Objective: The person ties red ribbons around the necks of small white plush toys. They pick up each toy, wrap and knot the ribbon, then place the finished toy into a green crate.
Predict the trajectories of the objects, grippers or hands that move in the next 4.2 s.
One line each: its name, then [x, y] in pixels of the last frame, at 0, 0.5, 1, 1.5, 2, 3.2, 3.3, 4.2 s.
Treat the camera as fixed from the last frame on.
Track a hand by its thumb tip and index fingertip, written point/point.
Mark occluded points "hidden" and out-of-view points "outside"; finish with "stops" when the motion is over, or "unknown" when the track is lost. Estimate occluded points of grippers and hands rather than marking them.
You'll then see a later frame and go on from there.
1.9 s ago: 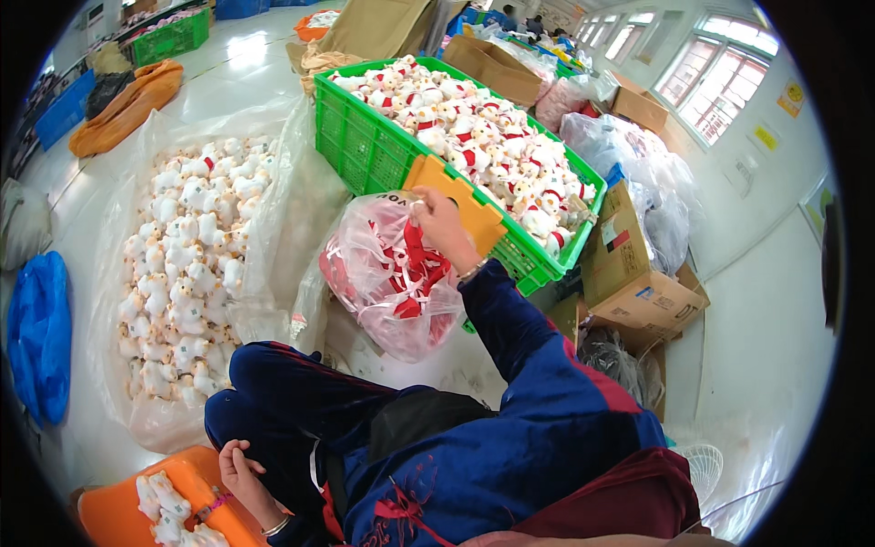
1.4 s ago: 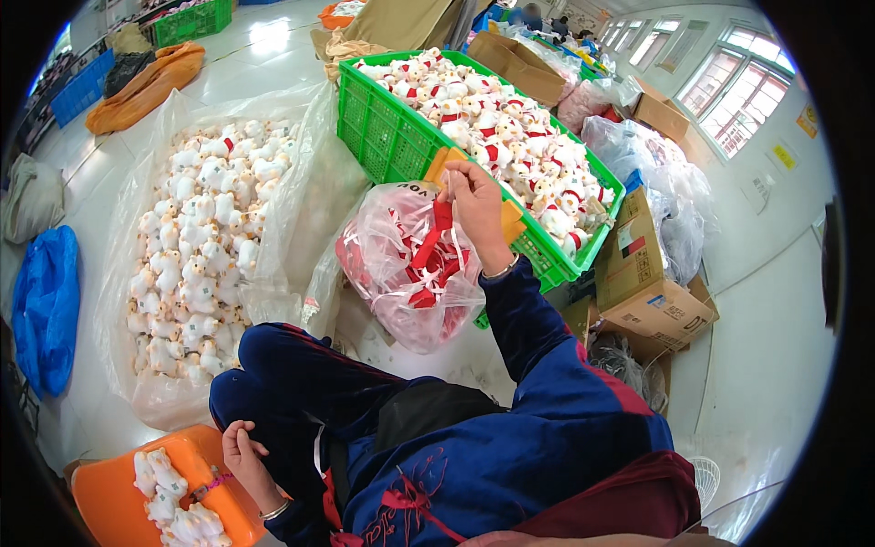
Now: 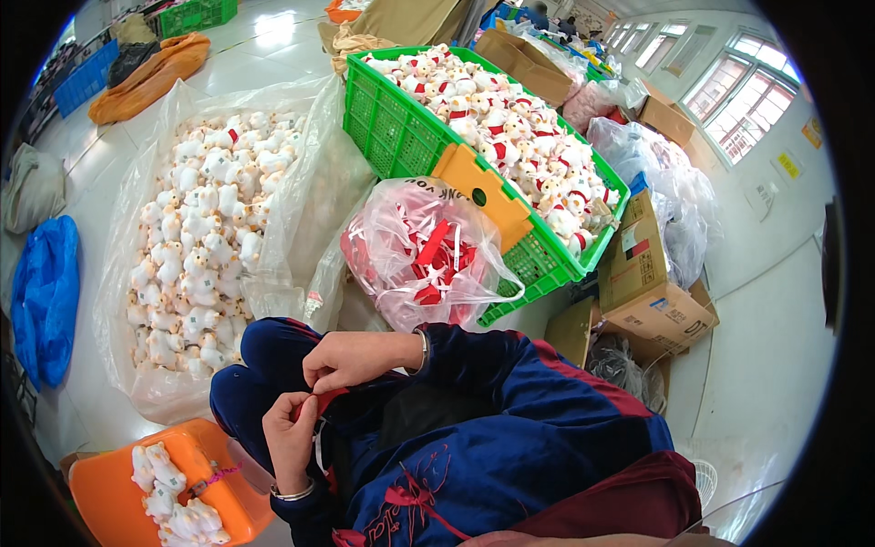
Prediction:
red ribbon with white ties: [320, 402] [309, 408] [298, 408] [296, 409] [268, 408] [253, 408] [266, 405] [291, 418]
bunch of red ribbons with white ties: hidden hidden hidden [444, 239] [446, 172] [323, 461] [341, 463] [343, 451]
left hand: [313, 398]/[315, 402] [294, 415]/[296, 419] [287, 414]/[290, 420] [283, 415]/[289, 420] [258, 416]/[266, 420] [247, 424]/[256, 422] [265, 421]/[273, 418] [273, 420]/[272, 425]
right hand: [319, 394]/[319, 387] [378, 266]/[380, 265] [415, 270]/[417, 268] [449, 207]/[448, 209] [470, 152]/[452, 148] [338, 446]/[321, 432] [357, 466]/[338, 453] [292, 413]/[295, 404]

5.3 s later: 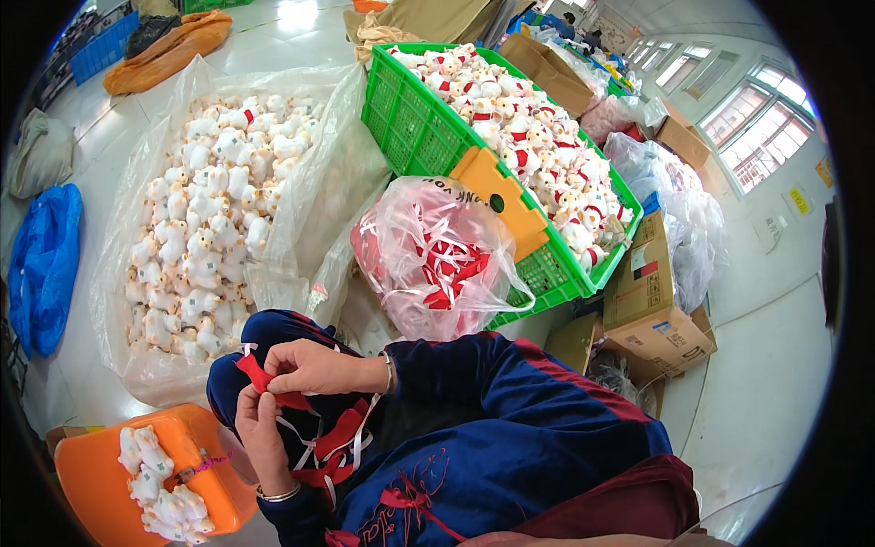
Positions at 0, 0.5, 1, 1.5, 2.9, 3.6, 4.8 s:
red ribbon with white ties: [269, 383] [271, 384] [271, 381] [282, 350] hidden [307, 414] hidden
small white plush toy: hidden hidden hidden hidden [276, 389] [341, 394] [286, 390]
left hand: [265, 392]/[267, 392] [273, 396]/[275, 394] [277, 392]/[281, 388] [214, 443]/[203, 441] [290, 426]/[285, 391] [311, 410]/[304, 398] [294, 394]/[280, 375]
right hand: [271, 387]/[270, 385] [279, 386]/[281, 386] [283, 373]/[281, 378] [289, 344]/[287, 351] [299, 403]/[277, 387] [348, 389]/[319, 394] [298, 376]/[293, 378]

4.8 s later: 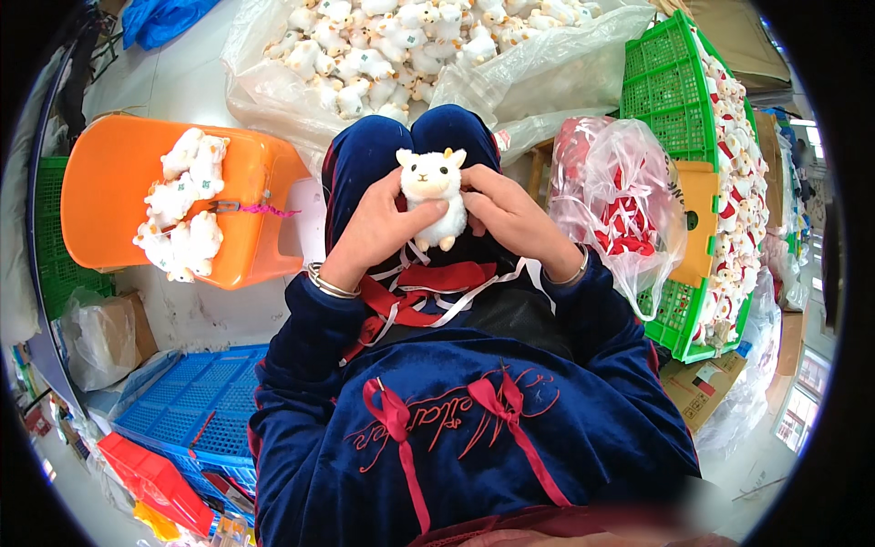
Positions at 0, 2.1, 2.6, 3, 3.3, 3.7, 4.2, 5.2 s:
red ribbon with white ties: hidden [403, 199] [426, 178] [426, 171] [430, 170] [435, 161] [448, 160] [441, 164]
small white plush toy: [433, 197] [431, 180] [426, 175] [426, 173] [429, 175] [433, 172] [433, 171] [443, 170]
left hand: [442, 207]/[436, 179] [422, 199]/[408, 199] [421, 187]/[392, 189] [420, 185]/[405, 184] [429, 178]/[420, 179] [435, 167]/[439, 160] [441, 171]/[428, 155] [450, 177]/[438, 175]
right hand: [462, 194]/[448, 192] [438, 189]/[449, 178] [455, 172]/[463, 174] [439, 166]/[445, 164] [438, 171]/[439, 165] [450, 163]/[452, 160] [473, 151]/[476, 154] [452, 166]/[448, 164]

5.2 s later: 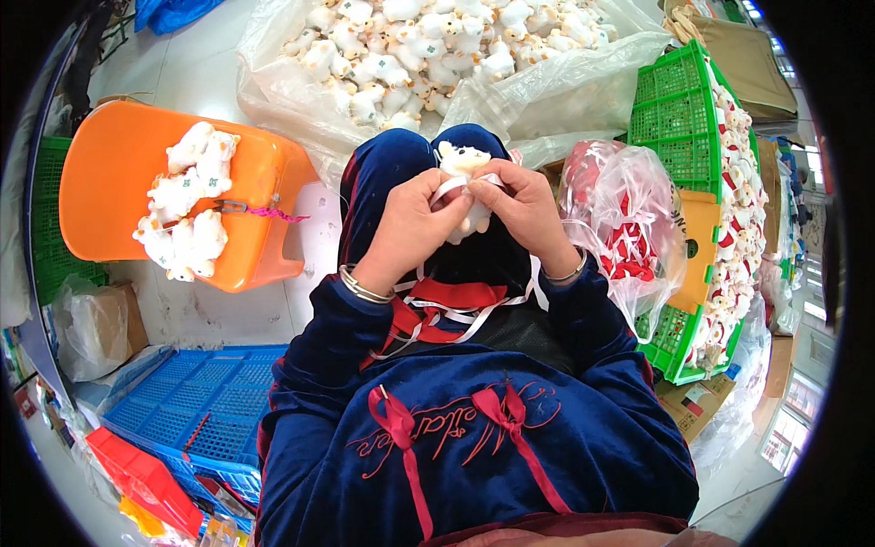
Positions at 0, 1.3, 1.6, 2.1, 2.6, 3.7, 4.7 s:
red ribbon with white ties: [462, 183] [456, 174] [454, 173] [457, 170] [466, 179] [466, 174] [449, 201]
left hand: [471, 197]/[457, 193] [461, 184]/[457, 176] [460, 185]/[456, 176] [459, 185]/[455, 173] [457, 190]/[447, 185] [450, 175]/[445, 166] [462, 194]/[456, 187]
right hand: [474, 187]/[470, 184] [471, 171]/[471, 164] [474, 174]/[471, 165] [470, 173]/[463, 150] [482, 178]/[484, 179] [484, 180]/[486, 174] [450, 179]/[445, 163]

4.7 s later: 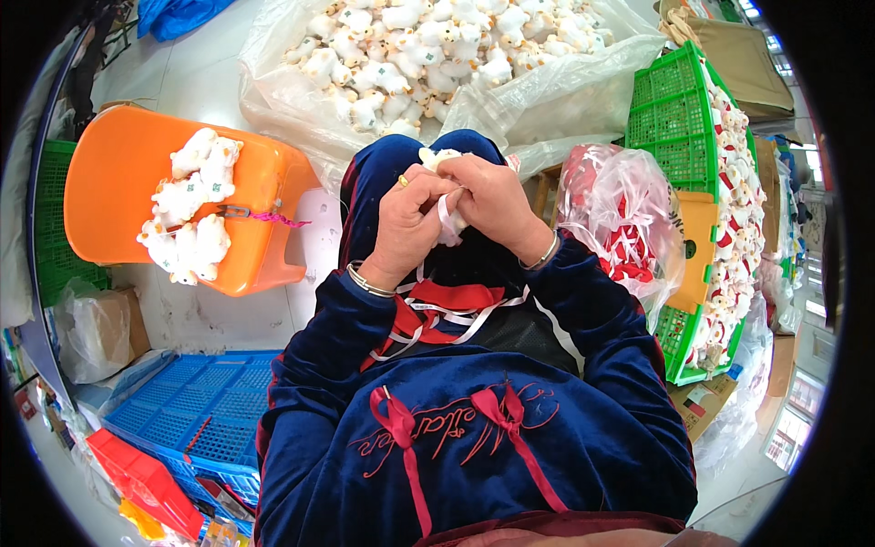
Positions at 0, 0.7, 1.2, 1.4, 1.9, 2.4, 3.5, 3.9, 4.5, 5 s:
red ribbon with white ties: [447, 205] [458, 183] [446, 192] [446, 193] [448, 191] [451, 195] [464, 188] [468, 185] stops
left hand: [460, 198]/[454, 191] [445, 198]/[441, 189] [431, 199]/[439, 184] [443, 220]/[452, 205] [441, 193]/[444, 196] [437, 193]/[430, 176] [457, 195]/[458, 191] stops
right hand: [449, 184]/[443, 168] [474, 148]/[470, 175] [443, 195]/[457, 186] [445, 198]/[454, 187] [456, 196]/[463, 187] [454, 198]/[458, 189] [471, 183]/[463, 192] [476, 182]/[473, 187] [488, 185]/[490, 203] [477, 172]/[479, 195]

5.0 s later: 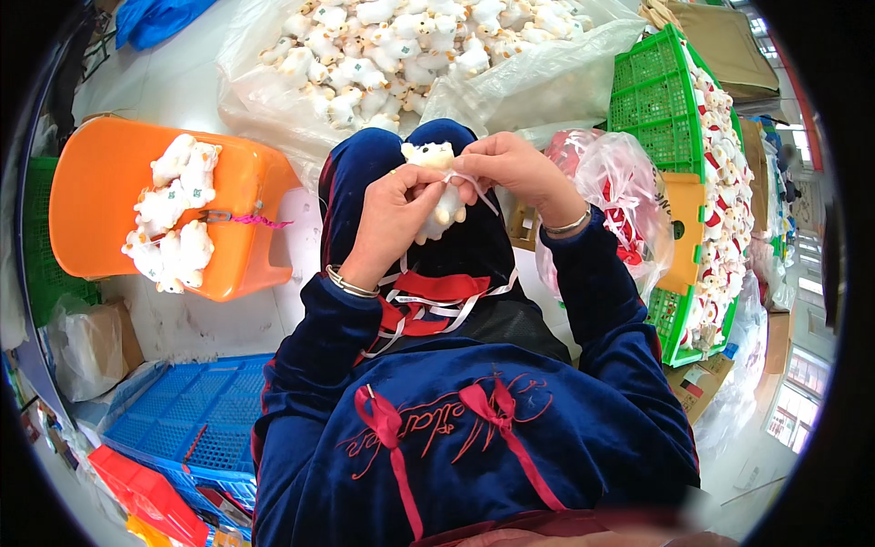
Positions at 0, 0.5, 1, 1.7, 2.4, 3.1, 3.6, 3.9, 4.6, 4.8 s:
right hand: [455, 161]/[459, 184] [459, 180]/[450, 187] [455, 176]/[453, 170] [446, 172]/[448, 170] [447, 169]/[448, 165] [451, 185]/[450, 179] [447, 175]/[449, 168] [447, 176]/[452, 170] [445, 185]/[446, 176] [439, 183]/[443, 174]

